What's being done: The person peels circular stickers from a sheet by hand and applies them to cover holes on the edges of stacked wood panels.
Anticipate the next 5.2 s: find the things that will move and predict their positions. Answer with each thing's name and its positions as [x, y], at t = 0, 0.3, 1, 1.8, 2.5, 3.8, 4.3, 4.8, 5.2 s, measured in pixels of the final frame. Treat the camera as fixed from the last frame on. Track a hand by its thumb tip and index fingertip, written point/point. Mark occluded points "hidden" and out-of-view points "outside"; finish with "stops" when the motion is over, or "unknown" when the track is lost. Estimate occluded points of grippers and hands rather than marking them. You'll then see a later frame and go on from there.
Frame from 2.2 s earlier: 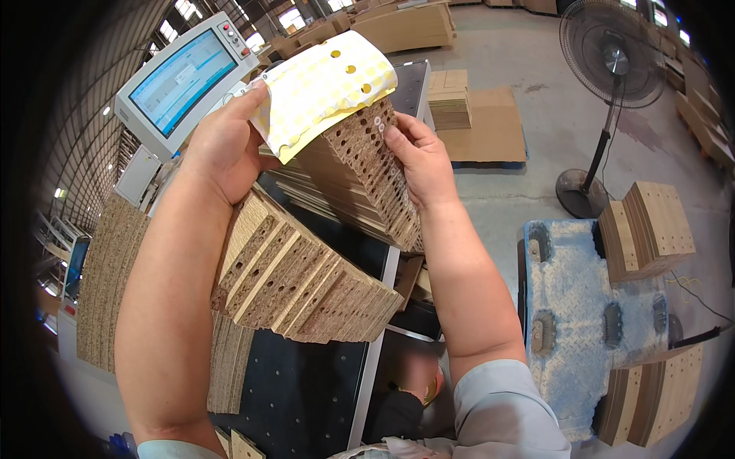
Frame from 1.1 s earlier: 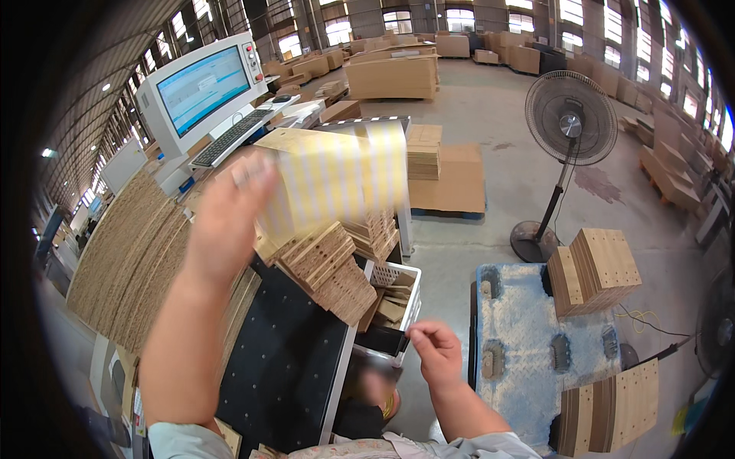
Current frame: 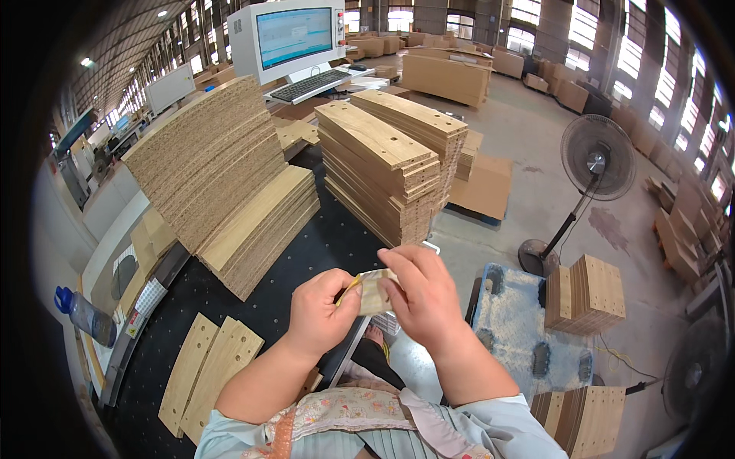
yellow and white sticker sheet: [372, 291] [363, 316] [363, 304] [358, 296] [360, 301] [328, 284] [338, 295] [339, 299] [340, 315]
left hand: [357, 288]/[353, 293] [360, 298]/[360, 305] [363, 289]/[360, 296] [364, 291]/[366, 295] [363, 291]/[365, 295] [351, 304]/[352, 300] [347, 309]/[353, 307] stops
right hand: [389, 282]/[386, 257] [370, 291]/[367, 278] [371, 285]/[371, 277] [371, 284]/[370, 271] [373, 293]/[364, 278] [364, 298]/[365, 288] [364, 309]/[361, 297] stops

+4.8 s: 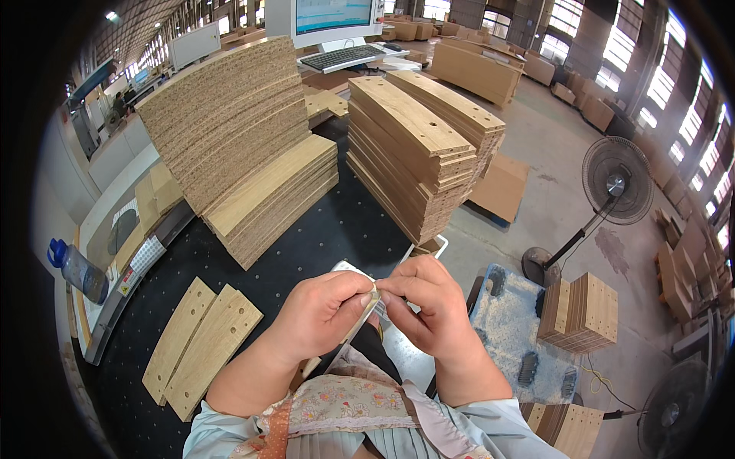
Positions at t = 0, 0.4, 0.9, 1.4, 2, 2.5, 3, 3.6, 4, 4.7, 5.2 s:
yellow and white sticker sheet: [361, 287] [360, 304] [356, 309] [360, 317] [359, 308] [359, 307] [359, 278] [465, 68] [467, 96] [465, 102] [466, 104]
strip of small white round stickers: hidden hidden hidden hidden hidden hidden [415, 272] [470, 225] [482, 172] [489, 128] [491, 127]
left hand: [367, 296]/[373, 298] [369, 298]/[374, 299] [360, 292]/[367, 279] [363, 291]/[377, 286] [370, 294]/[373, 288] [367, 298]/[368, 296] [359, 271]/[363, 261] [436, 72]/[440, 62] [451, 80]/[451, 82] [446, 88]/[442, 91] [448, 90]/[444, 94]
right hand: [386, 300]/[385, 286] [385, 297]/[384, 286] [399, 288]/[398, 278] [392, 289]/[389, 280] [386, 296]/[382, 282] [383, 299]/[384, 289] [416, 280]/[419, 273] [478, 223]/[479, 220] [484, 174]/[483, 175] [490, 129]/[489, 130] [493, 126]/[498, 129]

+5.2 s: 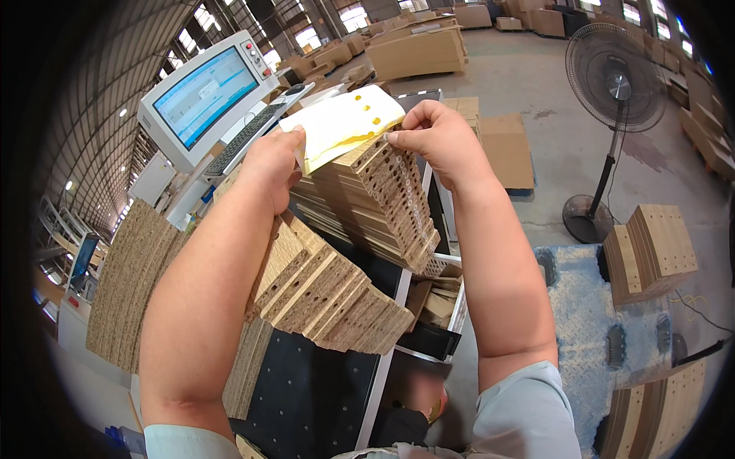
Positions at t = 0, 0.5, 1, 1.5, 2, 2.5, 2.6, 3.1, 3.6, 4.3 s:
right hand: [389, 133]/[401, 130] [399, 142]/[406, 128] [393, 147]/[405, 138] [401, 151]/[413, 138] [403, 152]/[409, 146] [401, 149]/[410, 134] [403, 145]/[407, 138] [397, 129]/[399, 135] [386, 127]/[394, 136] [400, 135]/[396, 133]

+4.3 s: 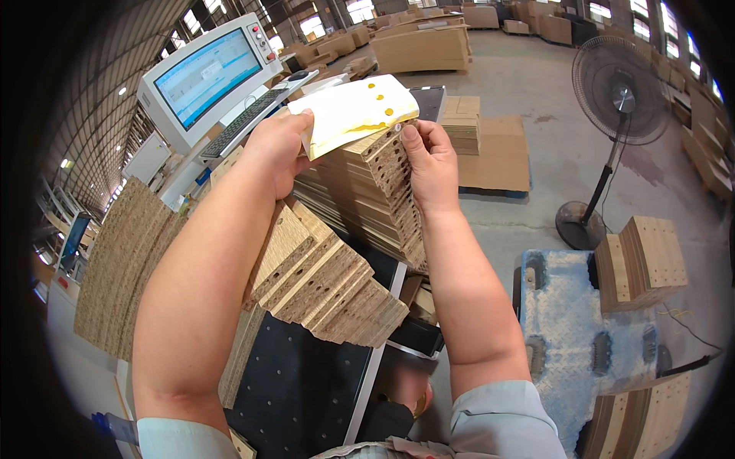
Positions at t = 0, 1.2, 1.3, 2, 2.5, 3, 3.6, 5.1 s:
yellow and white sticker sheet: [354, 112] outside outside outside [182, 421] [185, 414] [183, 409] [185, 389]
left hand: [310, 112]/[315, 120] outside outside outside [195, 444]/[181, 429] [198, 439]/[184, 427] [190, 427]/[178, 417] [159, 418]/[153, 411]
right hand: [410, 127]/[404, 125] outside/[276, 452] outside/[260, 458] outside/[194, 453] [198, 421]/[186, 410] [204, 414]/[190, 405] [200, 411]/[186, 395] [194, 388]/[184, 372]

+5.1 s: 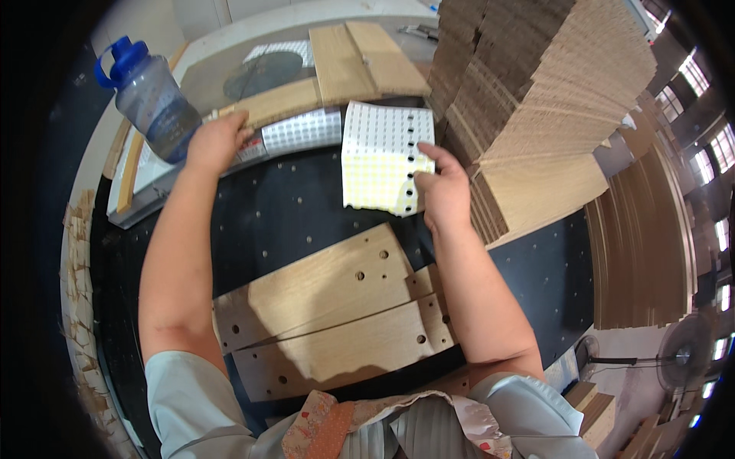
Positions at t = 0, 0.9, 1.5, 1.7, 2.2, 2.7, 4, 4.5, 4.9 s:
yellow and white sticker sheet: [386, 158] [374, 152] [383, 152] [381, 152] [381, 155] [370, 151] [373, 123] stops
white sheet of gray dot stickers: [302, 131] [302, 131] [302, 131] [302, 131] [302, 131] [302, 131] [302, 131] [259, 219] [416, 396]
short narrow wood plank: [271, 104] [279, 102] [281, 102] [281, 101] [287, 103] [290, 102] [274, 106] stops
left hand: [246, 133]/[242, 116] [250, 126]/[243, 117] [252, 126]/[244, 120] [250, 125]/[242, 119] [251, 127]/[247, 113] [246, 120]/[245, 103] [254, 144]/[251, 110] [245, 242]/[253, 221] [369, 417]/[429, 369]
right hand: [415, 177]/[417, 146] [409, 146]/[409, 116] [416, 157]/[415, 131] [413, 156]/[413, 128] [416, 151]/[414, 123] [407, 140]/[407, 111] [409, 205]/[418, 171] [467, 350]/[472, 328] [460, 427]/[495, 359]

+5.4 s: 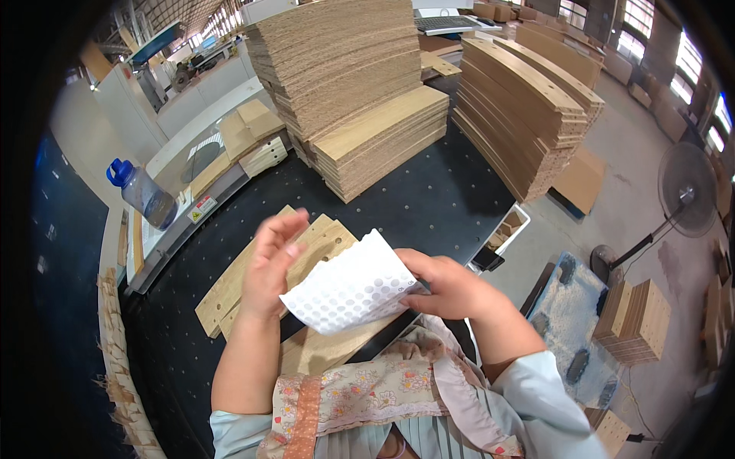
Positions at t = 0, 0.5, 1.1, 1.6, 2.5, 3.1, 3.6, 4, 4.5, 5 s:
white sheet of gray dot stickers: [350, 285] [384, 310] [388, 303] [416, 298] [515, 228] [463, 210] [469, 246] [474, 247] stops
left hand: [294, 245]/[298, 220] [378, 303]/[383, 257] [371, 294]/[359, 289] [399, 277]/[393, 273] [508, 205]/[511, 191] [478, 172]/[474, 166] [464, 213]/[460, 210] [467, 215]/[464, 212] stops
right hand: [409, 301]/[384, 256] [420, 296]/[393, 280] [384, 309]/[378, 272] [416, 274]/[419, 259] [530, 226]/[533, 221] [519, 210]/[520, 210] [521, 204]/[521, 203] [522, 204]/[524, 203] stops

